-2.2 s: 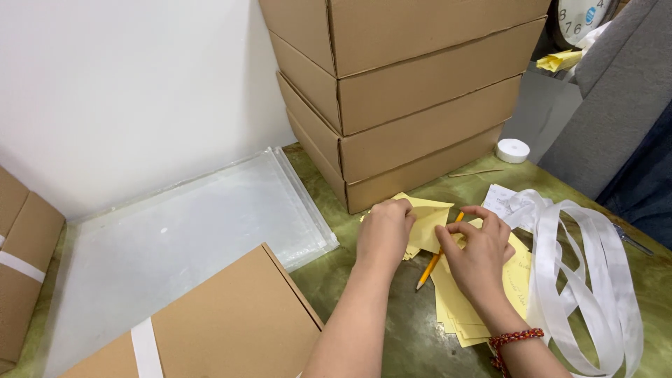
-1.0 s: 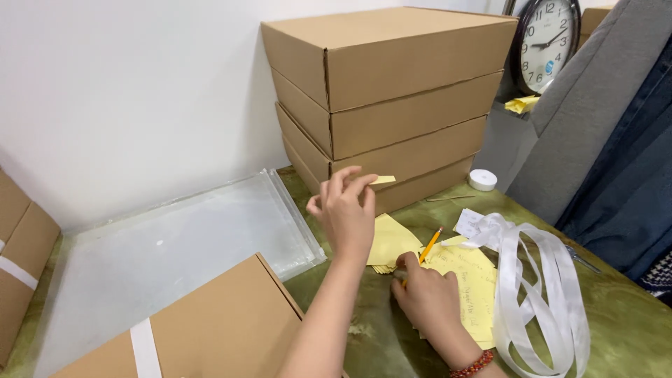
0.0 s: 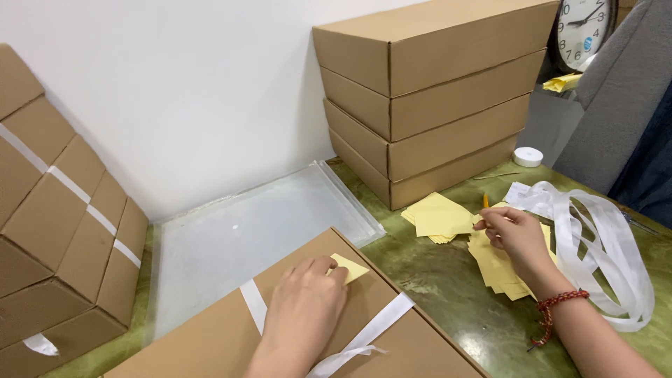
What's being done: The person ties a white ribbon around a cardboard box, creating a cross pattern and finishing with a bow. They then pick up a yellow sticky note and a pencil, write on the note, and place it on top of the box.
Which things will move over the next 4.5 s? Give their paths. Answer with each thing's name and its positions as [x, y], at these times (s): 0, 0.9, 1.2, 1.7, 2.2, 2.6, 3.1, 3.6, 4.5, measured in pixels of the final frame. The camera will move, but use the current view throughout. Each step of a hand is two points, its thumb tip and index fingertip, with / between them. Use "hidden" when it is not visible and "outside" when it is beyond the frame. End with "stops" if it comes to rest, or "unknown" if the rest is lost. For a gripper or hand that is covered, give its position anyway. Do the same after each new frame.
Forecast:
yellow sticky note: [350, 269] [305, 280] [299, 285] [289, 300] [292, 297] stops
yellow pencil: [486, 208] [436, 178] [327, 201] [327, 231] [327, 237] [328, 233] [328, 228] [330, 227] [332, 224]
left hand: [333, 291]/[334, 286] [294, 301]/[267, 256] [285, 308]/[255, 263] [288, 310]/[254, 264] [289, 311]/[257, 264] [290, 311]/[264, 271] stops
right hand: [482, 217]/[480, 217] [396, 201]/[395, 201] [266, 237]/[270, 231] [283, 284]/[279, 280] [284, 289]/[279, 285] [286, 288]/[281, 284] [286, 284]/[285, 280] [285, 283]/[285, 279] [289, 278]/[289, 276]

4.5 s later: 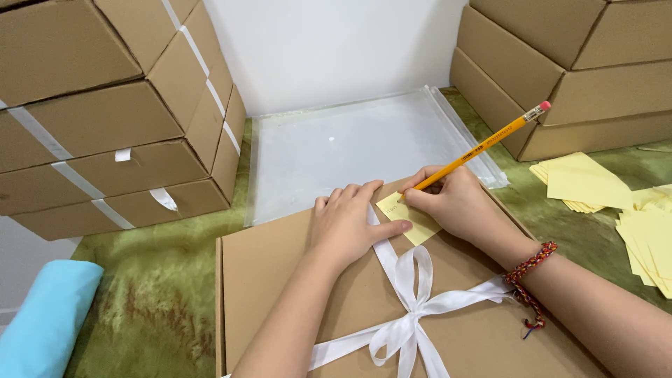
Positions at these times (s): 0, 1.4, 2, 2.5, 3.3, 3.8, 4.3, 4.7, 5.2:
yellow pencil: [476, 151] [487, 143] [486, 141] [489, 140] [485, 136] [484, 135] [484, 140] [493, 137] [486, 128]
right hand: [408, 198]/[405, 196] [419, 194]/[415, 193] [418, 195]/[417, 194] [418, 191]/[416, 190] [421, 190]/[417, 190] [421, 191]/[419, 189] [421, 191]/[417, 190] [424, 184]/[418, 182] [426, 183]/[427, 189]

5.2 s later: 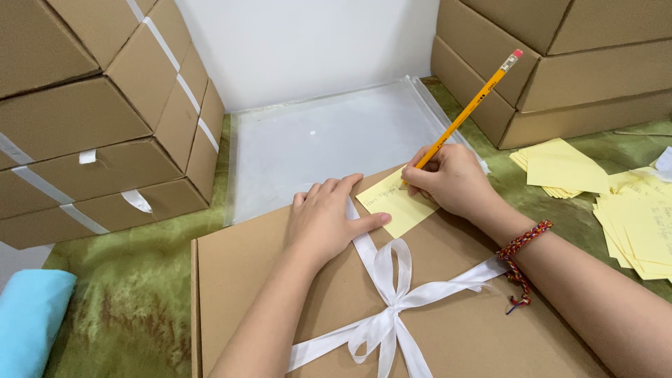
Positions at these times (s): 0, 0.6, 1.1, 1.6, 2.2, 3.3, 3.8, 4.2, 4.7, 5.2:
yellow pencil: [463, 117] [470, 117] [472, 113] [482, 114] [481, 115] [501, 114] [446, 148] [443, 152] [443, 147] [472, 130]
right hand: [406, 175]/[407, 181] [409, 174]/[410, 180] [410, 173]/[410, 176] [416, 170]/[415, 174] [416, 169]/[416, 174] [421, 157]/[417, 160] [384, 199]/[375, 193] [381, 203]/[372, 196] [384, 199]/[375, 195] [402, 178]/[394, 174]

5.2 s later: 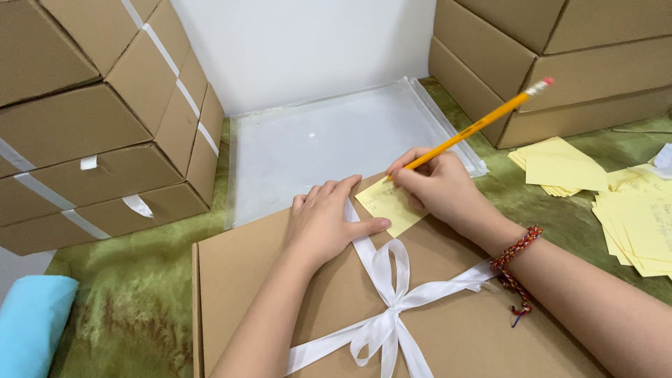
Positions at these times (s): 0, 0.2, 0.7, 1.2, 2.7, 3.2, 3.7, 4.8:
yellow sticky note: [393, 204] [401, 194] [390, 188] [397, 188] [385, 194] stops
yellow pencil: [469, 130] [523, 127] [510, 129] [513, 129] [449, 137] [452, 133] [455, 128] [463, 122]
left hand: [388, 227]/[355, 179] [383, 220]/[353, 176] [377, 215]/[351, 175] stops
right hand: [400, 180]/[392, 176] [437, 134]/[431, 127] [444, 123]/[438, 129] [450, 120]/[441, 121] [387, 189]/[384, 187] [388, 187]/[388, 184] [393, 186]/[390, 183] [399, 178]/[397, 176]

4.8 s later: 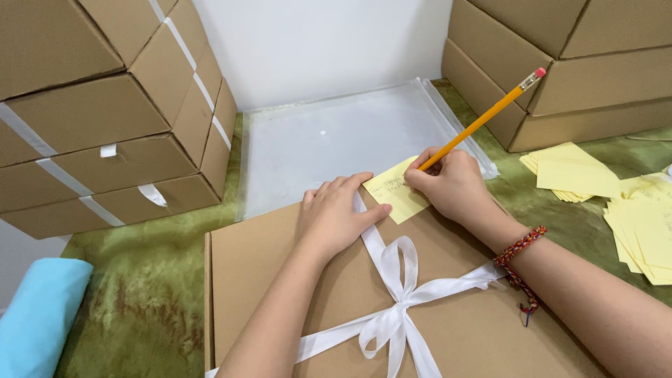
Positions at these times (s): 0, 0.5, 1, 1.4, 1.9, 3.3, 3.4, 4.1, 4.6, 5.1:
yellow sticky note: [398, 191] [400, 191] [401, 192] [408, 190] [397, 183] [344, 266] [345, 266] [350, 263] stops
yellow pencil: [478, 123] [482, 123] [489, 132] [538, 135] [540, 140] [413, 225] [399, 226] [388, 222] [387, 211] [656, 85]
left hand: [388, 209]/[369, 178] [389, 210]/[369, 178] [387, 210]/[370, 177] [387, 210]/[373, 175] [358, 184]/[359, 162] [306, 275]/[312, 246] [308, 275]/[313, 245] [311, 270]/[318, 244] [316, 271]/[316, 240] [305, 259]/[316, 240]
right hand: [411, 176]/[409, 175] [417, 175]/[414, 173] [412, 174]/[411, 171] [446, 137]/[441, 133] [457, 124]/[447, 121] [373, 196]/[360, 181] [371, 202]/[363, 180] [363, 204]/[366, 180] [366, 195]/[371, 169] [543, 113]/[520, 119]

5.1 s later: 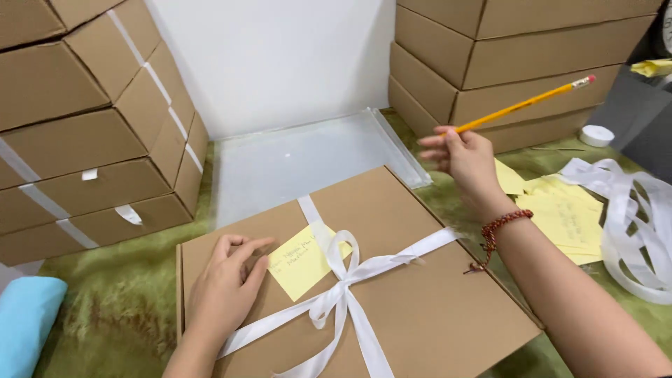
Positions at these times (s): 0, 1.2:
yellow pencil: [514, 108] [550, 231]
cardboard box with white ribbon bow: [346, 286] [355, 297]
left hand: [262, 260]/[273, 245] [145, 363]/[146, 335]
right hand: [447, 131]/[432, 136] [498, 246]/[476, 282]

